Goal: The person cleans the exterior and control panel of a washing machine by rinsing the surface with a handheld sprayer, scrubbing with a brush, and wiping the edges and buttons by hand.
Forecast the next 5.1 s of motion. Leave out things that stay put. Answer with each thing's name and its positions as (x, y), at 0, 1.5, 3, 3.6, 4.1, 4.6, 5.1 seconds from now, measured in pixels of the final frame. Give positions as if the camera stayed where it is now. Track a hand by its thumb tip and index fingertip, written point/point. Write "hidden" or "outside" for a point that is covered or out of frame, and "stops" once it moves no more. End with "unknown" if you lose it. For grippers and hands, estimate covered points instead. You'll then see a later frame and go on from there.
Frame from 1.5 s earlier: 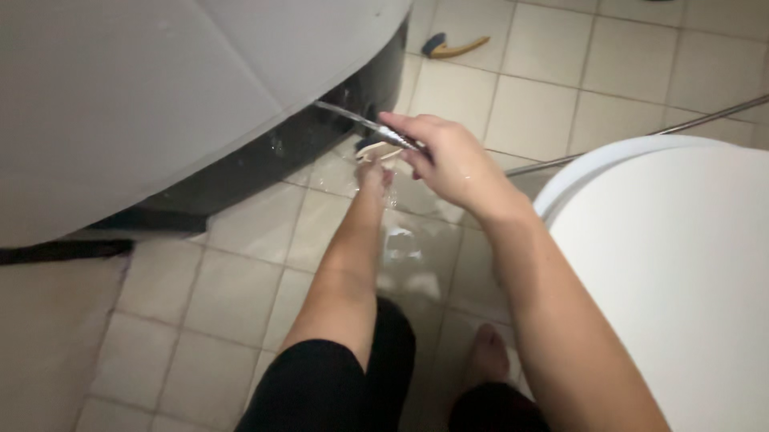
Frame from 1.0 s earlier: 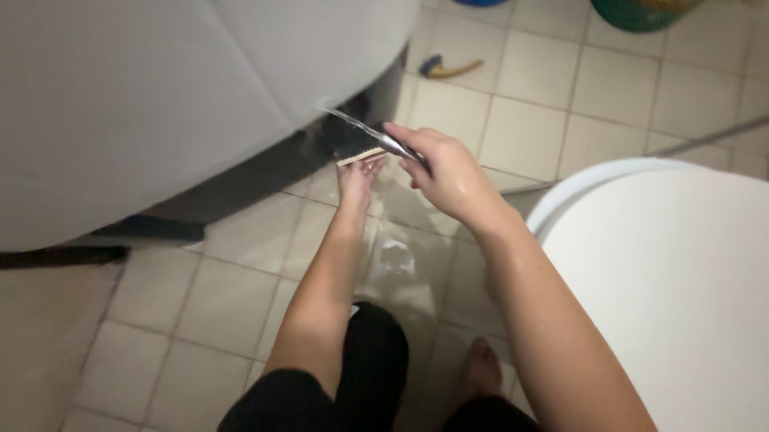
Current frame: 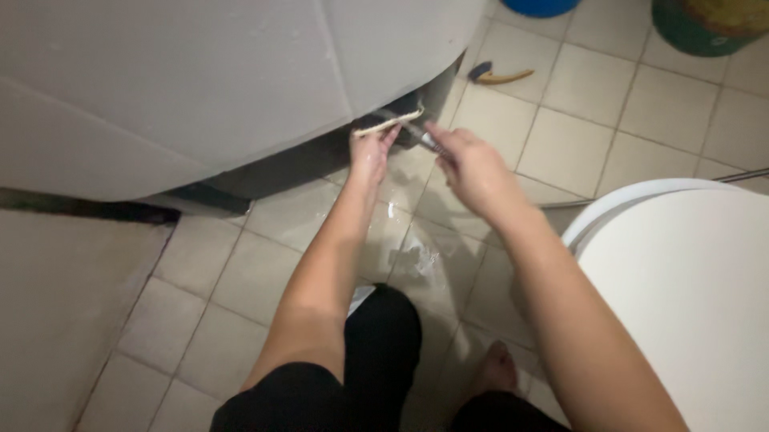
cream scrub brush with blue-grey bristles: (387, 124) (331, 145) (260, 170) (256, 173) (307, 167) (216, 183) (377, 129)
chrome handheld sprayer with metal hose: (434, 145) (374, 181) (337, 187) (364, 158) (344, 187) (342, 144) (337, 160)
left hand: (377, 121)/(378, 114) (337, 150)/(324, 145) (259, 167)/(250, 157) (245, 167)/(246, 160) (296, 159)/(298, 154) (198, 173)/(206, 165) (358, 127)/(370, 123)
right hand: (441, 162)/(426, 126) (384, 194)/(362, 162) (373, 216)/(328, 195) (395, 192)/(352, 166) (386, 207)/(332, 193) (376, 172)/(335, 152) (375, 186)/(327, 167)

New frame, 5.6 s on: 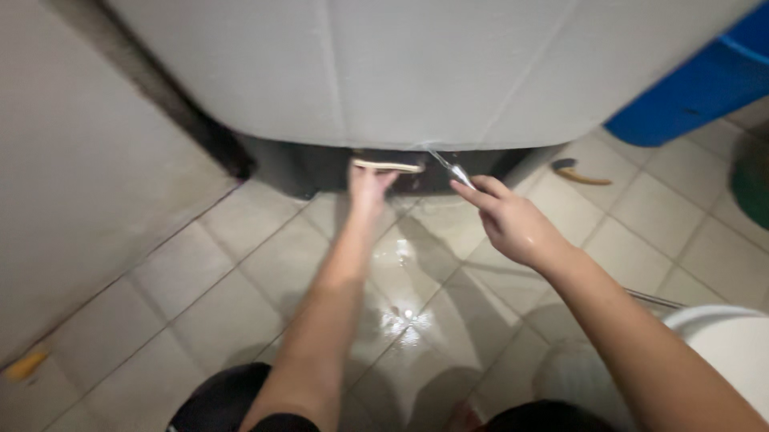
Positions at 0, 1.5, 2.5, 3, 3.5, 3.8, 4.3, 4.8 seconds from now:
cream scrub brush with blue-grey bristles: (387, 164) (442, 167) (453, 162) (326, 166) (313, 178) (315, 165) (334, 158) (356, 164)
chrome handheld sprayer with metal hose: (464, 179) (495, 172) (456, 187) (461, 191) (450, 196) (439, 199) (441, 195) (416, 149)
left hand: (373, 154)/(373, 151) (446, 165)/(435, 158) (458, 158)/(438, 152) (321, 160)/(320, 167) (308, 171)/(302, 177) (308, 157)/(307, 162) (328, 145)/(322, 155) (354, 152)/(346, 161)
right hand: (488, 214)/(455, 182) (514, 218)/(485, 176) (474, 229)/(445, 194) (476, 228)/(447, 195) (471, 239)/(439, 203) (460, 240)/(428, 206) (461, 234)/(428, 198) (432, 181)/(406, 156)

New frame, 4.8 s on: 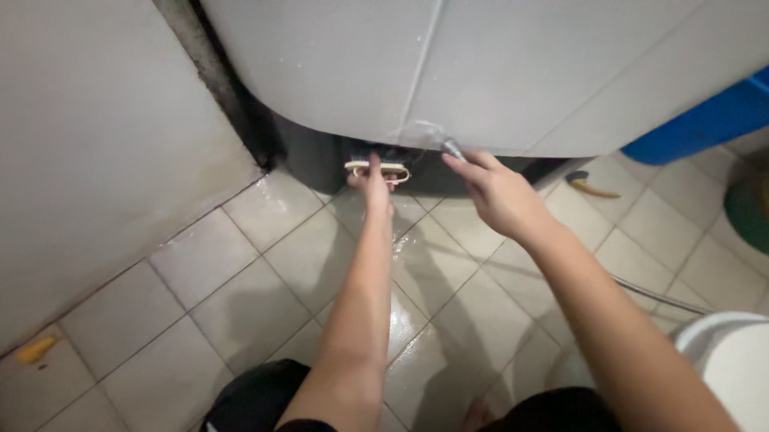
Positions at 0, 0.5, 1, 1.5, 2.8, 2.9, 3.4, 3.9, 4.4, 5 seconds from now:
cream scrub brush with blue-grey bristles: (376, 167) (368, 175) (392, 171) (411, 166) (324, 180) (304, 177) (313, 179) (309, 148) (395, 153) (399, 155)
chrome handheld sprayer with metal hose: (455, 152) (444, 150) (448, 151) (463, 165) (389, 184) (390, 181) (386, 168) (393, 157) (422, 170) (437, 164)
left hand: (376, 155)/(366, 164) (369, 167)/(349, 170) (404, 164)/(372, 163) (423, 167)/(390, 162) (318, 167)/(306, 175) (302, 170)/(290, 178) (303, 172)/(300, 183) (305, 140)/(290, 145) (409, 156)/(396, 156) (406, 156)/(381, 151)
right hand: (468, 183)/(446, 158) (458, 169)/(438, 158) (449, 161)/(442, 149) (470, 175)/(453, 153) (393, 190)/(377, 172) (393, 192)/(377, 173) (391, 179)/(372, 153) (392, 166)/(373, 136) (425, 180)/(407, 155) (443, 178)/(427, 151)

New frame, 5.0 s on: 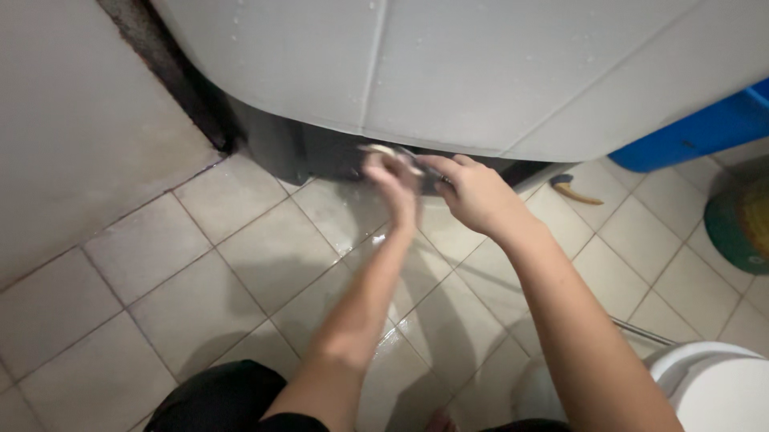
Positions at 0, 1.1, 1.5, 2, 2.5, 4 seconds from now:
cream scrub brush with blue-grey bristles: (392, 157) (407, 165) (412, 167) (506, 183) (550, 192) (700, 157)
chrome handheld sprayer with metal hose: (435, 173) (459, 173) (495, 176) (612, 208) (622, 212) outside
left hand: (399, 159)/(373, 152) (451, 172)/(443, 156) (410, 163)/(383, 152) (513, 183)/(487, 170) (556, 201)/(544, 176) (701, 193)/(736, 168)
right hand: (440, 188)/(424, 158) (464, 187)/(447, 160) (500, 188)/(480, 165) (604, 217)/(594, 186) (621, 225)/(608, 197) outside

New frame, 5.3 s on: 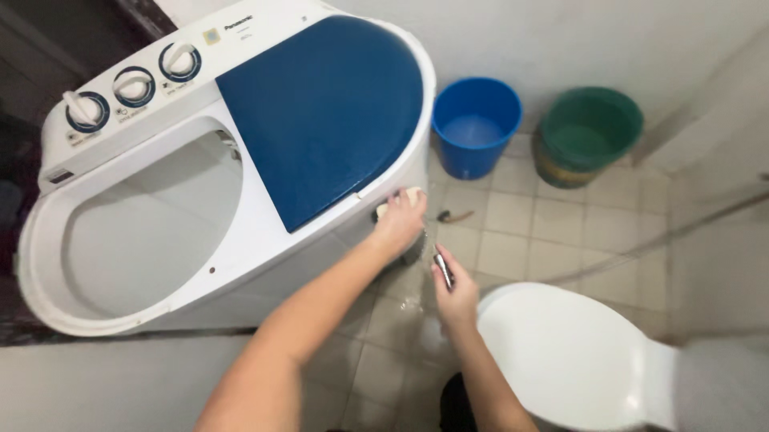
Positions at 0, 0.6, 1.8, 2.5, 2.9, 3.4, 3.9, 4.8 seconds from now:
cream scrub brush with blue-grey bristles: (396, 203) (433, 214) (665, 216) (651, 168) (635, 140) (621, 124) (549, 114) (485, 132)
chrome handheld sprayer with metal hose: (443, 269) (447, 259) (693, 277) (685, 219) (686, 195) outside (605, 85) hidden
left hand: (412, 222)/(413, 206) (432, 195)/(428, 188) (680, 214)/(661, 198) (657, 170)/(646, 160) (643, 140)/(640, 134) (624, 124)/(623, 118) (553, 114)/(551, 112) (470, 142)/(458, 129)
right hand: (433, 266)/(438, 246) (433, 259)/(442, 235) (680, 275)/(703, 259) (680, 222)/(686, 209) (687, 184)/(687, 176) outside (608, 79)/(631, 52) (489, 126)/(490, 118)

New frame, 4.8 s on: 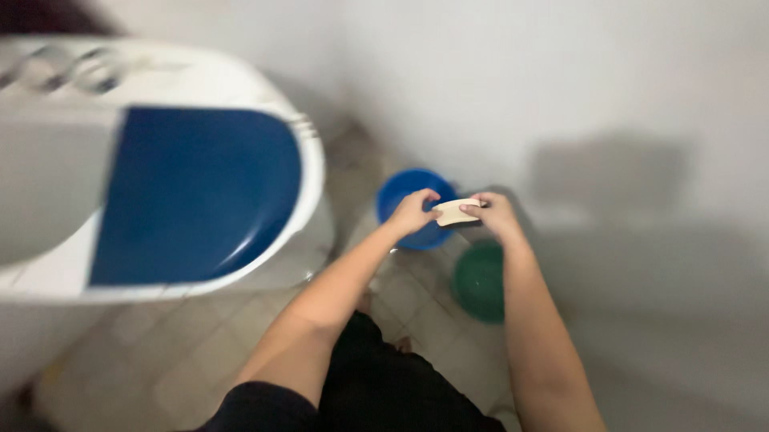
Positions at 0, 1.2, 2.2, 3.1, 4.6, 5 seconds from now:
cream scrub brush with blue-grey bristles: (458, 211) (279, 175) (338, 180) (279, 165) (331, 191) (325, 189)
left hand: (440, 212)/(436, 198) (176, 169)/(160, 162) (298, 194)/(270, 183) (305, 213)/(274, 204) (308, 203)/(281, 192) (309, 206)/(278, 194)
right hand: (463, 207)/(468, 201) (293, 176)/(295, 168) (339, 196)/(335, 166) (297, 183)/(281, 158) (336, 201)/(324, 177) (329, 201)/(316, 178)

